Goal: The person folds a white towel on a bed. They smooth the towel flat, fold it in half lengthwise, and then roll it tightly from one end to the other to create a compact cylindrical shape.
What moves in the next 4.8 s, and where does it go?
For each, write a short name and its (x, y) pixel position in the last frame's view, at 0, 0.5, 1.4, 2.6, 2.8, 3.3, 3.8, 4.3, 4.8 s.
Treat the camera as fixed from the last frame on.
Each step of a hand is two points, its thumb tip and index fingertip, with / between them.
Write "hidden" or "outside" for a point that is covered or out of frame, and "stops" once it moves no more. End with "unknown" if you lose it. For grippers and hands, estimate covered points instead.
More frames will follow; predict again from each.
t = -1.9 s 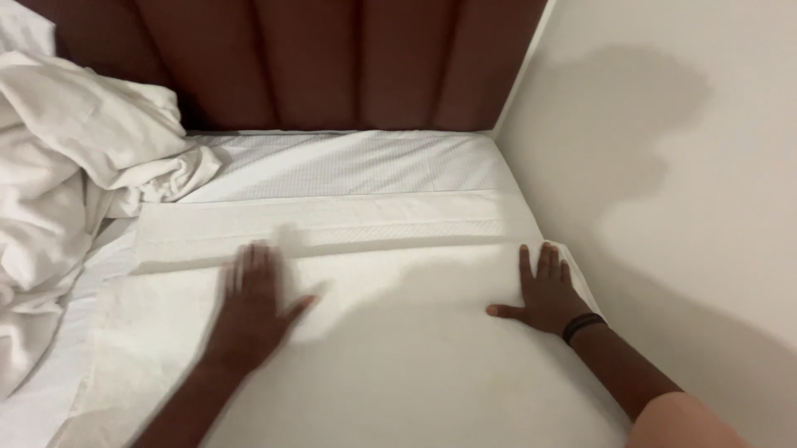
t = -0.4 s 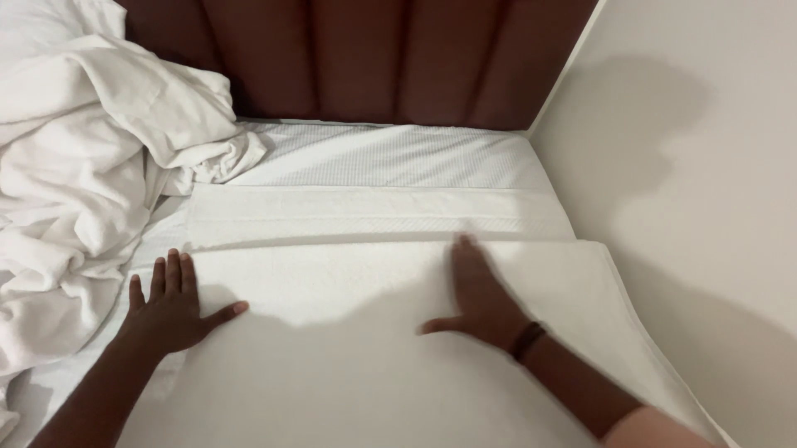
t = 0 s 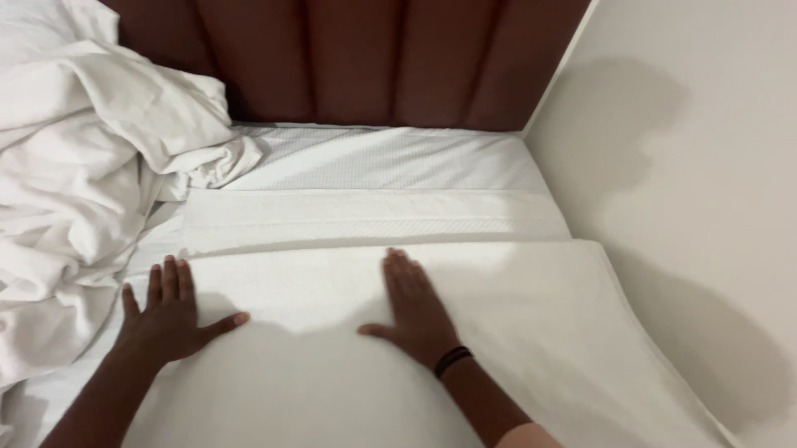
white towel: (398, 326) (384, 323) (386, 322) (377, 325) (378, 317) (378, 309) (375, 315) stops
right hand: (358, 332)/(391, 259) (511, 300)/(551, 243) (534, 303)/(573, 243) (624, 254)/(617, 258) (600, 258)/(615, 250) (602, 250)/(609, 220) (567, 260)/(573, 241) (433, 336)/(460, 256) (431, 332)/(461, 252)

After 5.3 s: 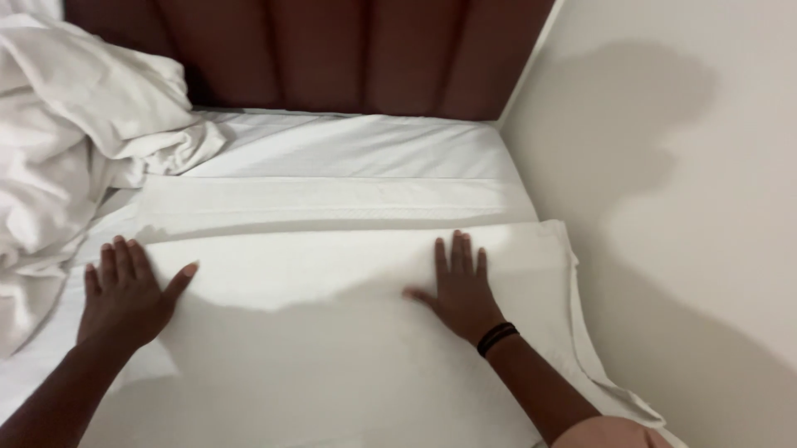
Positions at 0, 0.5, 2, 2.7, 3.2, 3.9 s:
white towel: (342, 316) (344, 311) (358, 313) (362, 307) (361, 309) (348, 309)
left hand: (191, 268)/(129, 239) (194, 270)/(132, 240) (211, 310)/(126, 283) (274, 321)/(216, 252) (272, 320)/(218, 252) (436, 318)/(405, 247)
right hand: (412, 292)/(448, 238) (520, 252)/(566, 237) (406, 303)/(450, 239) (273, 345)/(325, 254) (434, 299)/(472, 235) (505, 295)/(561, 242)

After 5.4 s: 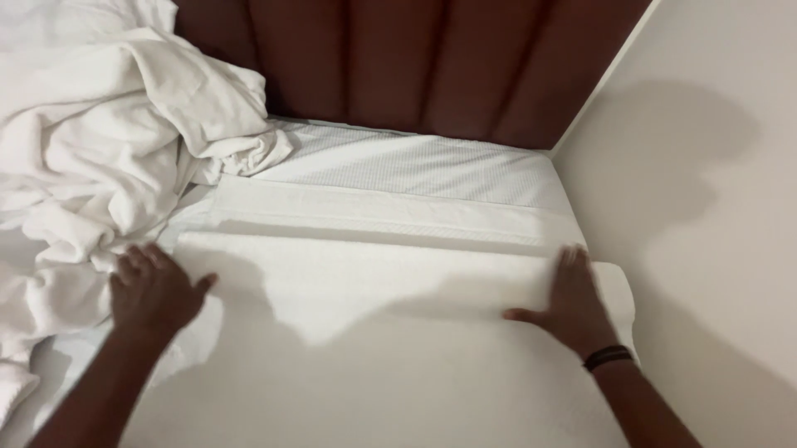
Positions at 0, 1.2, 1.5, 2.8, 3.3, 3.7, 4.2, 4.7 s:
left hand: (217, 272)/(148, 250) (388, 317)/(345, 249) (505, 336)/(474, 266) (282, 275)/(217, 237) (279, 276)/(217, 238) (274, 276)/(212, 238) (420, 265)/(354, 236) (435, 282)/(390, 235)
right hand: (504, 319)/(566, 251) (542, 286)/(599, 267) (542, 285)/(599, 266) (358, 324)/(395, 258) (492, 323)/(527, 265) (534, 332)/(582, 273) (523, 326)/(583, 270) (525, 325)/(584, 269)

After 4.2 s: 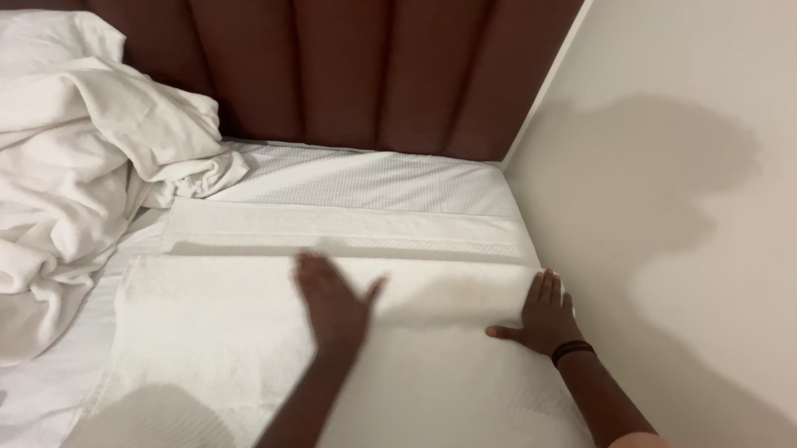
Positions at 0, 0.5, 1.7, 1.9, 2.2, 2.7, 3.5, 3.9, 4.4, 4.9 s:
left hand: (382, 280)/(316, 255) (397, 296)/(352, 252) (391, 267)/(332, 243) (444, 295)/(403, 250) (480, 326)/(452, 273) (343, 309)/(311, 260) (204, 297)/(152, 262) (239, 328)/(204, 282) (242, 338)/(213, 282) (246, 354)/(212, 279)
right hand: (489, 334)/(543, 276) (492, 333)/(545, 275) (491, 336)/(547, 277) (490, 336)/(547, 277) (492, 338)/(549, 277) (493, 339)/(549, 279) (494, 337)/(551, 280) (428, 338)/(477, 268) (249, 354)/(298, 269) (411, 340)/(449, 269)

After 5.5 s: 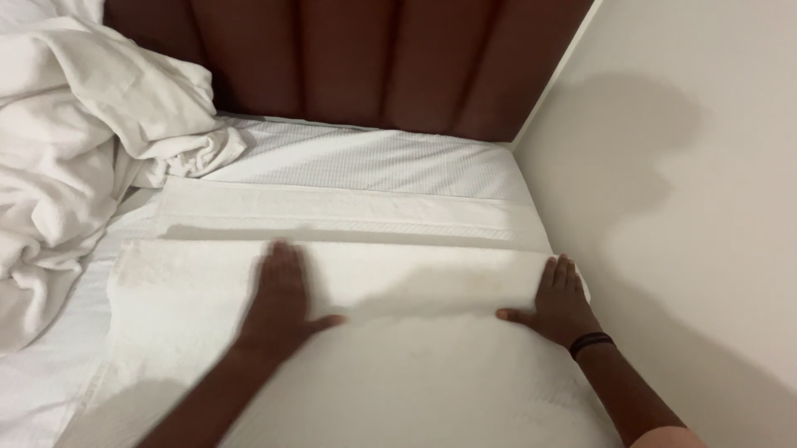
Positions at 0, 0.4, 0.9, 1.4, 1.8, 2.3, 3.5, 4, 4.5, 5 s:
white towel: (351, 319) (352, 321) (357, 325) (347, 324) (346, 317) (362, 287) (361, 278) (364, 276) (363, 273) (367, 270)
left hand: (341, 320)/(294, 251) (424, 316)/(387, 253) (163, 303)/(101, 322) (115, 350)/(92, 356) (74, 303)/(79, 310) (105, 261)/(104, 262) (130, 259)/(120, 233) (275, 295)/(278, 270) (321, 296)/(283, 240) (229, 259)/(179, 227)
right hand: (500, 316)/(556, 260) (500, 313)/(557, 258) (528, 302)/(567, 263) (581, 345)/(602, 352) (615, 290)/(609, 291) (602, 266)/(607, 249) (433, 299)/(458, 246) (401, 334)/(431, 252) (407, 328)/(431, 254) (415, 322)/(429, 254)

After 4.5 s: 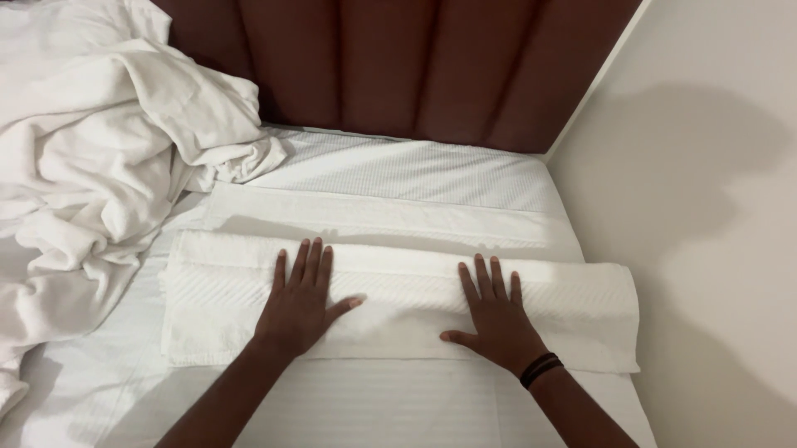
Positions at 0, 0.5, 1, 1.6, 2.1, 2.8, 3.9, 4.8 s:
left hand: (357, 302)/(324, 247) (273, 263)/(230, 232) (476, 285)/(450, 249) (359, 267)/(287, 249) (255, 264)/(176, 248) (259, 263)/(183, 250) (475, 310)/(445, 252) (268, 283)/(222, 240)
right hand: (440, 339)/(466, 266) (448, 333)/(464, 265) (454, 326)/(464, 267) (458, 329)/(463, 267) (440, 339)/(463, 269) (527, 328)/(593, 270) (526, 334)/(598, 273) unknown

